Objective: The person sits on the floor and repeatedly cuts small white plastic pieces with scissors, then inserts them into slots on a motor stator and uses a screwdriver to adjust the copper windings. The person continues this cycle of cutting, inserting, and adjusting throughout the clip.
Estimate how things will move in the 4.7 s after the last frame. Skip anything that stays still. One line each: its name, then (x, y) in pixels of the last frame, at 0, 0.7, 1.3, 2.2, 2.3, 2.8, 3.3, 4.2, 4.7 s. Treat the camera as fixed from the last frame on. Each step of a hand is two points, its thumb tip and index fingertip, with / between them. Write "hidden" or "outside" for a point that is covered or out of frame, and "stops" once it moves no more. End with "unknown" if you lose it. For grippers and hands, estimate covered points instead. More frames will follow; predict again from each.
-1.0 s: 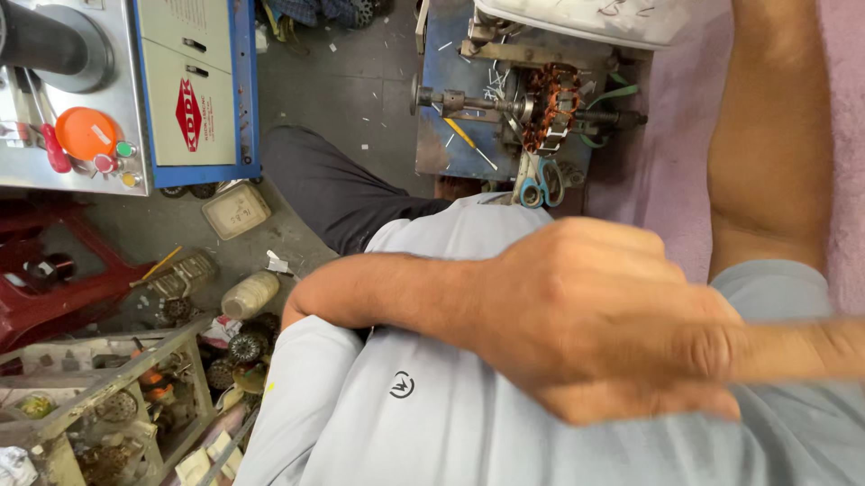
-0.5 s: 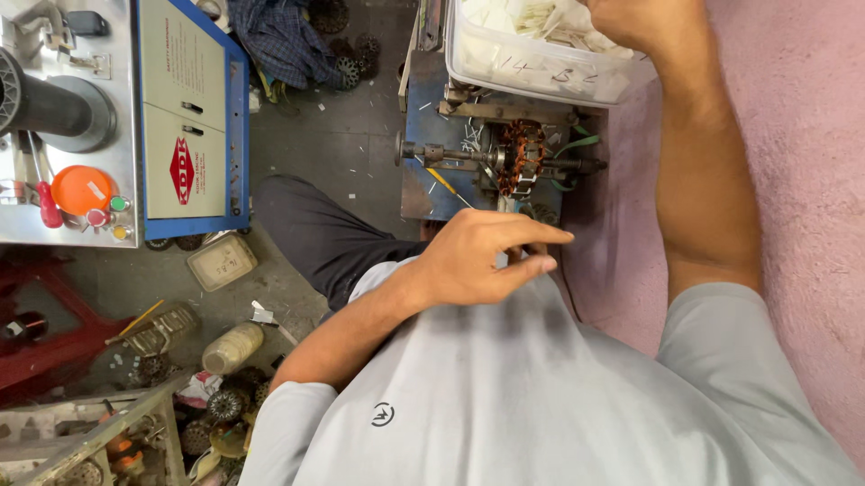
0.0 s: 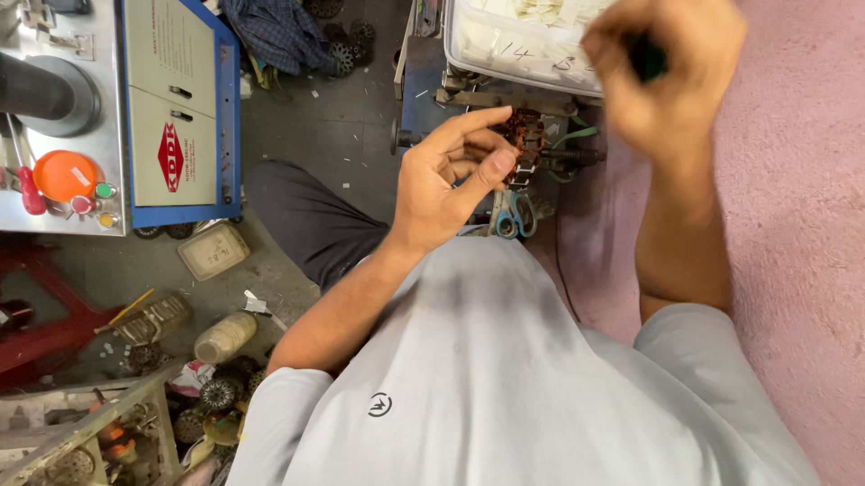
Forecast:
blue-handled scissors: (506, 205) hidden hidden (502, 194) (494, 204) (458, 193) (434, 192) (448, 193) (441, 195)
small white plastic piece: hidden (476, 177) (477, 185) (408, 137) (399, 132) (375, 128) (360, 122) (377, 126) (370, 122)
green-handled screwdriver: (646, 58) (536, 220) (526, 203) (507, 215) (505, 216) (494, 223) (475, 229) (486, 225) (479, 227)
left hand: (505, 158)/(506, 117) (462, 173)/(476, 140) (467, 178)/(472, 155) (408, 138)/(406, 121) (401, 136)/(397, 118) (376, 129)/(369, 111) (366, 125)/(357, 109) (378, 124)/(371, 108) (374, 124)/(367, 113)
right hand: (596, 31)/(604, 32) (502, 208)/(508, 199) (494, 192)/(487, 191) (514, 227)/(524, 204) (514, 229)/(516, 213) (462, 242)/(455, 214) (439, 246)/(437, 224) (456, 243)/(449, 221) (442, 245)/(442, 220)

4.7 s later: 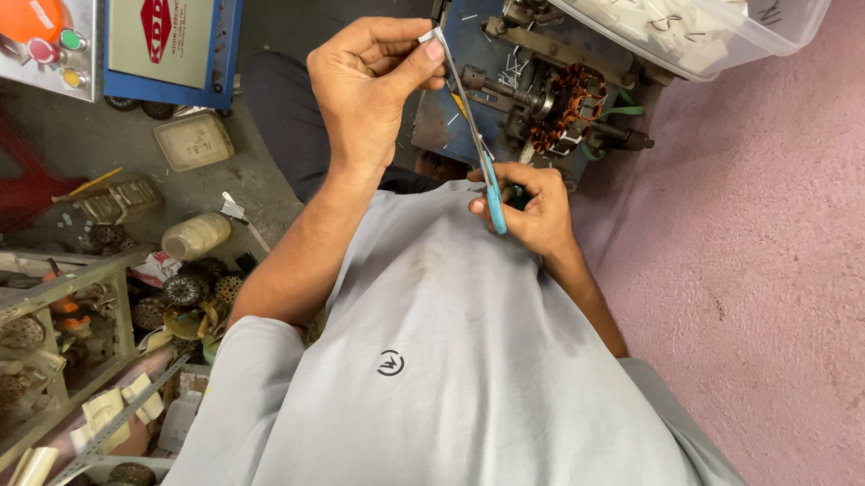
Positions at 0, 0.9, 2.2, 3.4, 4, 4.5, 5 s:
blue-handled scissors: (481, 149) (530, 157) (494, 154) hidden hidden hidden hidden
small white plastic piece: (430, 38) (464, 64) (455, 41) (549, 172) (554, 166) (556, 164) (563, 170)
green-handled screwdriver: (514, 194) (551, 205) (521, 198) (585, 197) (587, 199) (586, 196) (592, 206)
left hand: (435, 42)/(429, 25) (467, 61)/(475, 27) (459, 41)/(457, 29) (551, 164)/(552, 157) (549, 161)/(553, 153) (552, 159)/(552, 155) (558, 176)/(561, 167)
right hand: (469, 205)/(473, 177) (520, 217)/(515, 184) (476, 204)/(482, 180) (553, 171)/(565, 167) (557, 171)/(566, 161) (561, 167)/(565, 164) (567, 173)/(580, 163)

